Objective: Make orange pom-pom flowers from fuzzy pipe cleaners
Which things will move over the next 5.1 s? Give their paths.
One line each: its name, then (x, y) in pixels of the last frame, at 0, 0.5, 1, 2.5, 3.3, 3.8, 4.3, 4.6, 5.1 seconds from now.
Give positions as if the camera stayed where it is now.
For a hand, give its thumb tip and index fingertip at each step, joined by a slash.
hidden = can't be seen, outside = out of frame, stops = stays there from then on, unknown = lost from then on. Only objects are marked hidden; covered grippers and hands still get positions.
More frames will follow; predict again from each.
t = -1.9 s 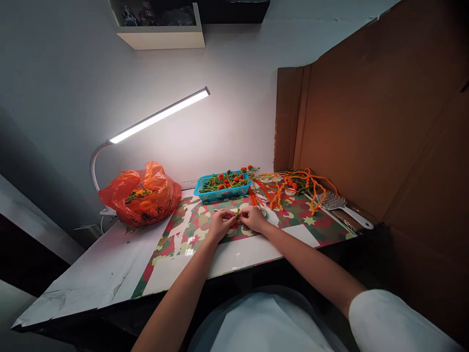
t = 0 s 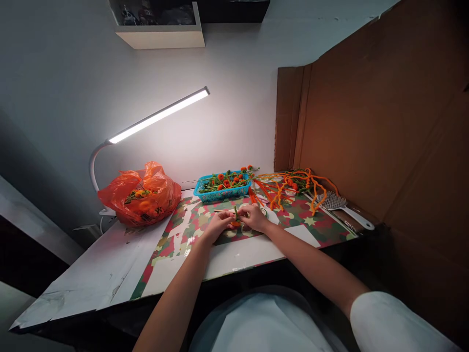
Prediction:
left hand: (238, 217)/(236, 219) (238, 214)/(235, 216) (236, 215)/(236, 219) (236, 214)/(236, 219) (235, 210)/(234, 209) (235, 209)/(234, 211) stops

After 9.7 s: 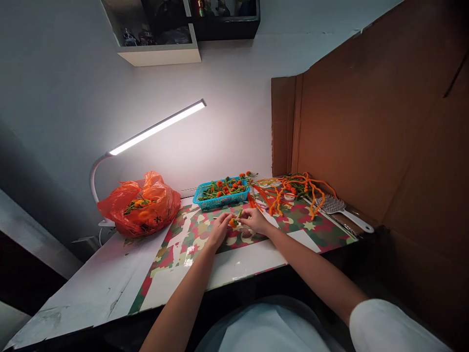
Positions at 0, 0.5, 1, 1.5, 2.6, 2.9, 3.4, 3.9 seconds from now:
left hand: (232, 216)/(235, 219) (237, 220)/(238, 221) (238, 222)/(240, 224) (240, 223)/(237, 229) (237, 219)/(236, 224) (237, 221)/(237, 225) stops

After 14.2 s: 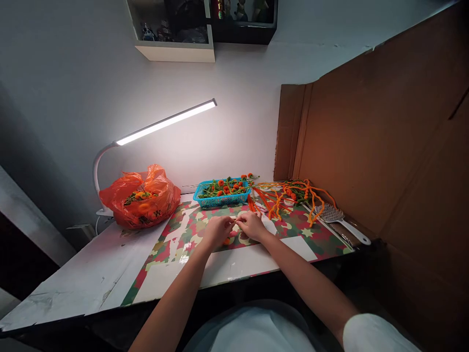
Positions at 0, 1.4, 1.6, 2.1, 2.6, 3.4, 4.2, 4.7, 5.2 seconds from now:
orange pom-pom flower with green stem: (230, 232) (222, 213) (223, 223) (226, 227) (229, 233) (229, 252) (230, 247) stops
roll of pale green tape: (244, 238) (231, 220) (232, 221) (234, 226) (238, 232) stops
left hand: (234, 223)/(234, 226) (223, 204)/(225, 207) (226, 212)/(226, 217) (228, 217)/(231, 216) (229, 235)/(229, 229) (231, 259)/(231, 247) (231, 255)/(226, 251) (230, 252)/(225, 254) (227, 247)/(224, 252)
right hand: (236, 222)/(235, 226) (226, 219)/(227, 211) (220, 232)/(220, 225) (225, 232)/(227, 226) (226, 239)/(227, 234) (231, 256)/(230, 250) (233, 249)/(235, 256) stops

